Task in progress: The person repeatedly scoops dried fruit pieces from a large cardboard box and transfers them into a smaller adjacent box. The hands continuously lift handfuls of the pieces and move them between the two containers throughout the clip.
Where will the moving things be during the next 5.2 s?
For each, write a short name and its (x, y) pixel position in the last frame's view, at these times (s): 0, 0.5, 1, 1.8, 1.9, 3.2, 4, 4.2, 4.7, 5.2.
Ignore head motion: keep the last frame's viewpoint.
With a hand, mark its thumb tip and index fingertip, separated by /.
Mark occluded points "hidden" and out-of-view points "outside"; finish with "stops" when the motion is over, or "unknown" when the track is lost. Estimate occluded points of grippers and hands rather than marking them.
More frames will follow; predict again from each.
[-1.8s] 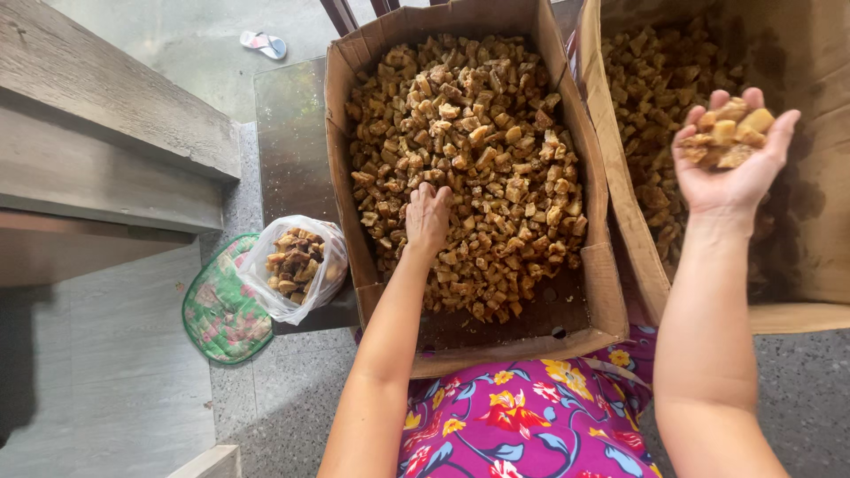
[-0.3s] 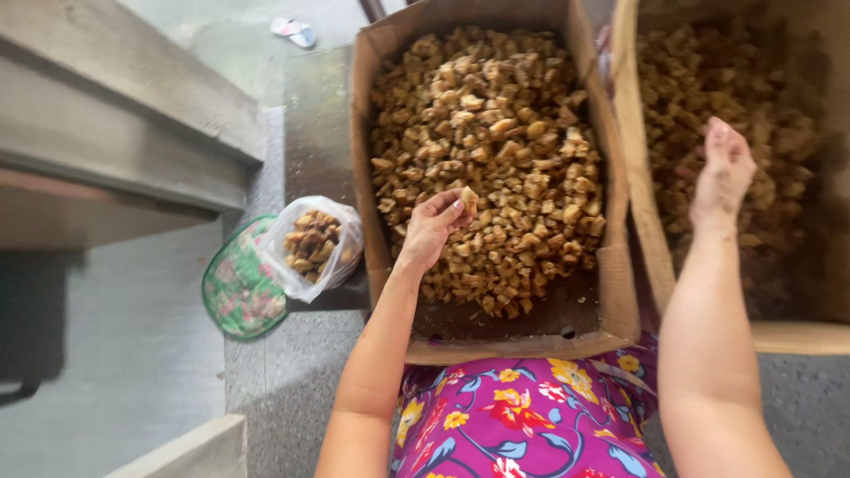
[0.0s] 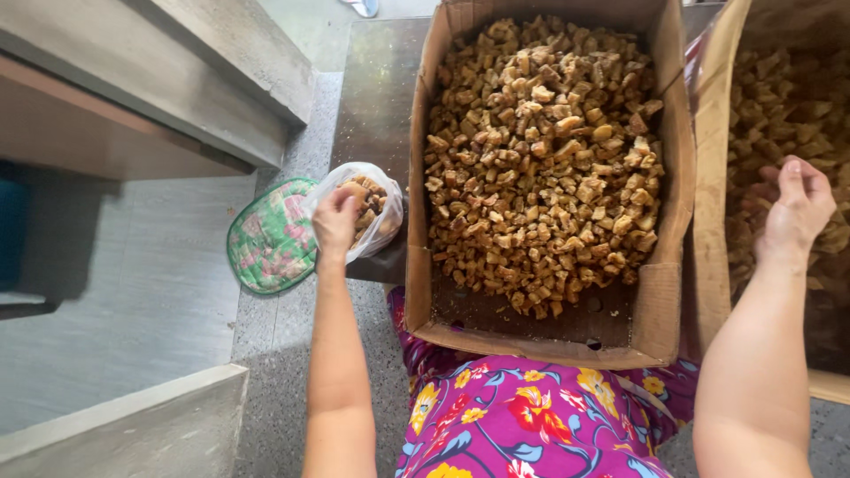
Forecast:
handful of dried fruit pieces: hidden hidden hidden hidden (539, 168) (556, 211) (532, 195) (532, 196) (536, 198) (540, 201)
left hand: (351, 198)/(349, 189) (337, 189)/(340, 180) (507, 154)/(474, 109) (526, 185)/(534, 144) (538, 195)/(548, 146) (560, 232)/(556, 200) (529, 191)/(530, 183) (528, 195)/(532, 186) (536, 191)/(533, 180) (534, 191)/(535, 189)
right hand: (793, 162)/(787, 160) (804, 166)/(798, 164) (804, 168)/(791, 167) (601, 165)/(587, 160) (590, 169)/(562, 170) (613, 187)/(562, 176) (544, 199)/(529, 192) (543, 204)/(530, 194) (531, 207)/(536, 187) (539, 212)/(539, 191)

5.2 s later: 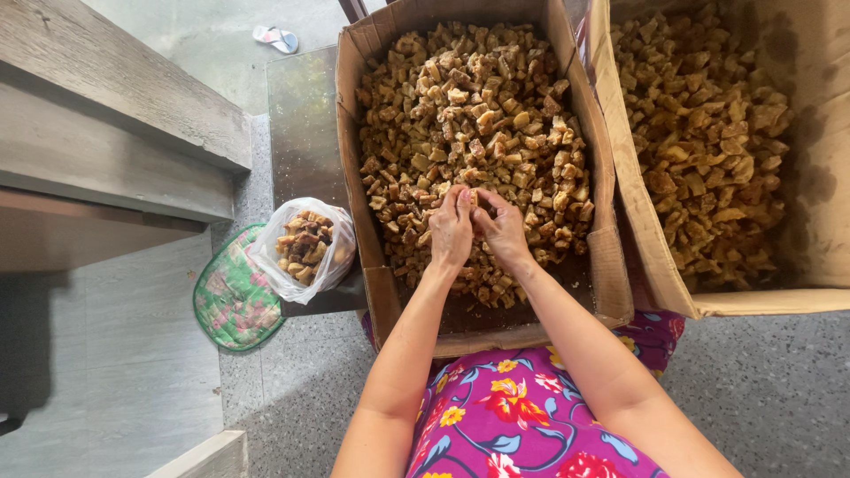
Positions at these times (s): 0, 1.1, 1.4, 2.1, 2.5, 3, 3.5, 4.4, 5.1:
handful of dried fruit pieces: (473, 199) (492, 205) (497, 202) (502, 210) (537, 209) (538, 209) (495, 198) (753, 74) hidden
left hand: (465, 191)/(466, 188) (475, 200)/(472, 181) (488, 212)/(480, 196) (284, 242)/(281, 230) (383, 205)/(383, 186) (445, 185)/(446, 179) (469, 183)/(477, 177) (396, 222)/(392, 206) (450, 252)/(462, 221)
right hand: (473, 209)/(472, 189) (511, 187)/(484, 182) (514, 185)/(487, 179) (508, 193)/(495, 181) (551, 184)/(535, 179) (553, 182)/(537, 178) (529, 168)/(491, 168) (825, 25)/(808, 31) (499, 202)/(497, 193)

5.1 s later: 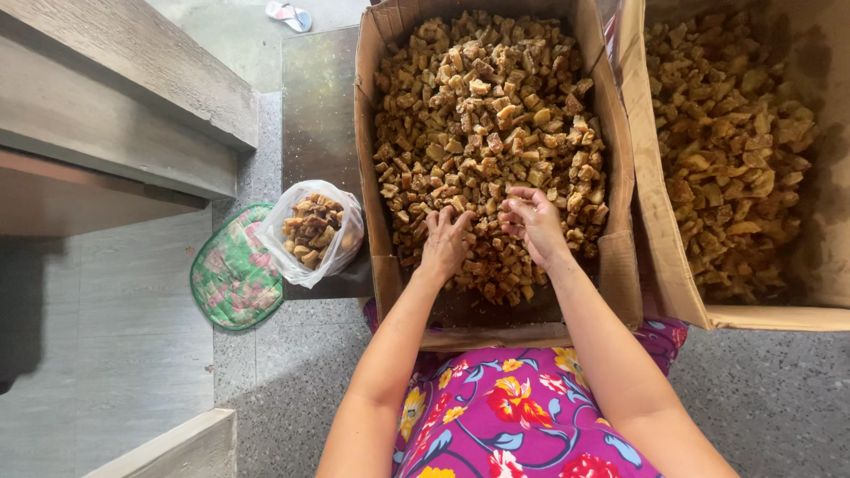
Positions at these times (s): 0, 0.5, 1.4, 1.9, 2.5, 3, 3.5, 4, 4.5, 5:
handful of dried fruit pieces: hidden (499, 204) (599, 207) (599, 213) (570, 217) (512, 206) (516, 213) (562, 212) (558, 212) (566, 213)
left hand: (456, 247)/(471, 216) (484, 224)/(501, 182) (509, 228)/(523, 199) (509, 232)/(500, 198) (492, 200)/(491, 186) (477, 179)/(484, 159) (480, 165)/(491, 148) (462, 220)/(468, 198) (481, 187)/(494, 176) (487, 194)/(490, 178)
right hand: (511, 200)/(510, 190) (528, 181)/(490, 180) (628, 177)/(603, 173) (626, 183)/(596, 169) (574, 207)/(563, 173) (549, 176)/(509, 167) (538, 185)/(514, 180) (581, 190)/(569, 182) (583, 191)/(565, 184) (595, 192)/(568, 182)

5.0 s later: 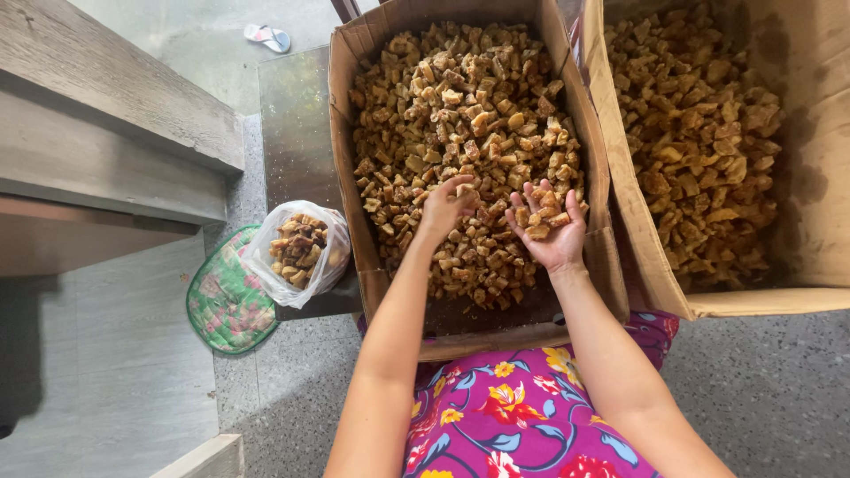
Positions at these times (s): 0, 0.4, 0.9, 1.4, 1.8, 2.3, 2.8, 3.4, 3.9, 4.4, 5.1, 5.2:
handful of dried fruit pieces: (546, 212) (515, 214) (509, 215) (673, 123) hidden hidden hidden hidden hidden hidden hidden hidden
handful of dried fruit pieces: hidden hidden hidden hidden hidden hidden (424, 173) (483, 205) (489, 207) (469, 199) (497, 209) (500, 204)
left hand: (469, 198)/(470, 182) (494, 206)/(510, 184) (473, 206)/(465, 160) (429, 232)/(417, 195) (441, 189)/(436, 160) (481, 195)/(468, 155) (412, 156)/(427, 149) (465, 172)/(473, 160) (478, 200)/(473, 189) (457, 179)/(463, 183) (459, 190)/(468, 180) (487, 204)/(495, 188)
right hand: (572, 189)/(546, 182) (553, 186)/(505, 181) (537, 190)/(507, 182) (735, 96)/(701, 90) (738, 66)/(760, 55) (634, 117)/(644, 108) (552, 156)/(549, 148) (515, 174)/(470, 174) (517, 176)/(475, 178) (476, 202)/(469, 192) (506, 188)/(487, 184) (519, 184)/(487, 186)

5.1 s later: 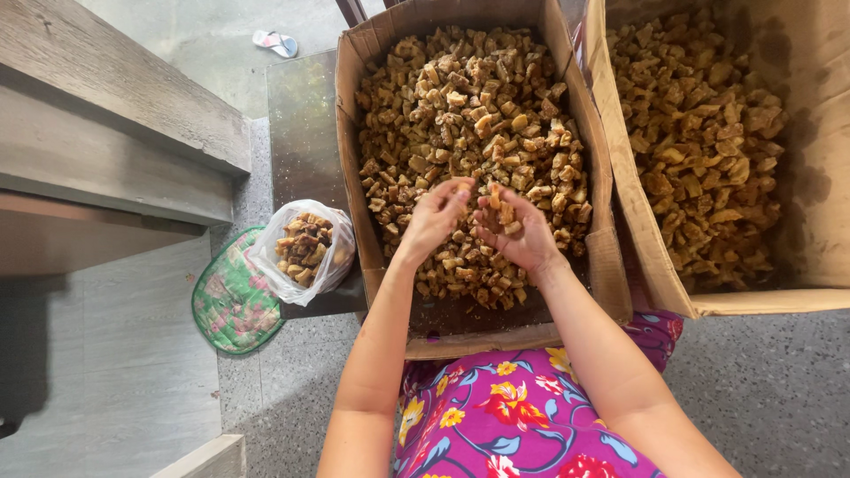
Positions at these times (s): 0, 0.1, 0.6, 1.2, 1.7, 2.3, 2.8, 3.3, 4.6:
handful of dried fruit pieces: (502, 212) (504, 207) (581, 182) (573, 197) (506, 203) (521, 218) (529, 205) (480, 198) (489, 208)
left hand: (464, 193)/(473, 184) (492, 207)/(500, 191) (522, 236)/(526, 205) (473, 205)/(470, 190) (507, 184)/(497, 166) (431, 192)/(430, 169) (435, 184)/(433, 171) (473, 167)/(471, 159) (462, 197)/(475, 184)
right hand: (511, 191)/(492, 187) (525, 188)/(492, 189) (606, 157)/(594, 162) (602, 170)/(580, 167) (536, 178)/(494, 177) (523, 198)/(516, 189) (560, 176)/(524, 177) (507, 167)/(474, 167) (504, 184)/(486, 175)

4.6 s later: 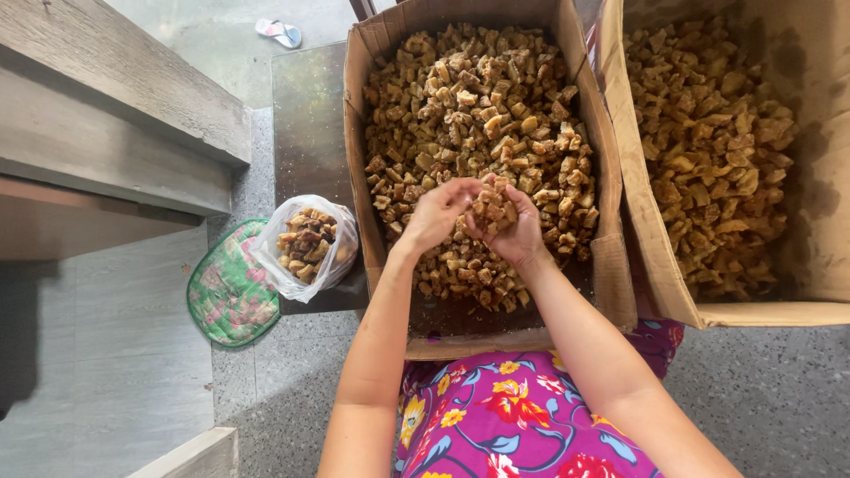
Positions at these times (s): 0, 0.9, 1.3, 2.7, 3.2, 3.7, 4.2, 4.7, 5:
large clump of dried fruit: hidden hidden hidden (466, 199) (466, 204) (480, 197) (481, 208) (490, 211) (491, 224)
left hand: (466, 198)/(480, 185) (533, 187)/(534, 149) (568, 196)/(576, 137) (456, 208)/(448, 177) (436, 198)/(454, 194) (472, 207)/(459, 194) (451, 197)/(466, 202) (448, 192)/(457, 209) (433, 187)/(439, 211)
right hand: (509, 186)/(491, 176) (703, 112)/(753, 101) (663, 118)/(699, 105) (474, 209)/(478, 185) (488, 206)/(485, 187) (492, 205)/(495, 180) (505, 199)/(487, 194) (511, 202)/(496, 197) (498, 215)/(488, 211)

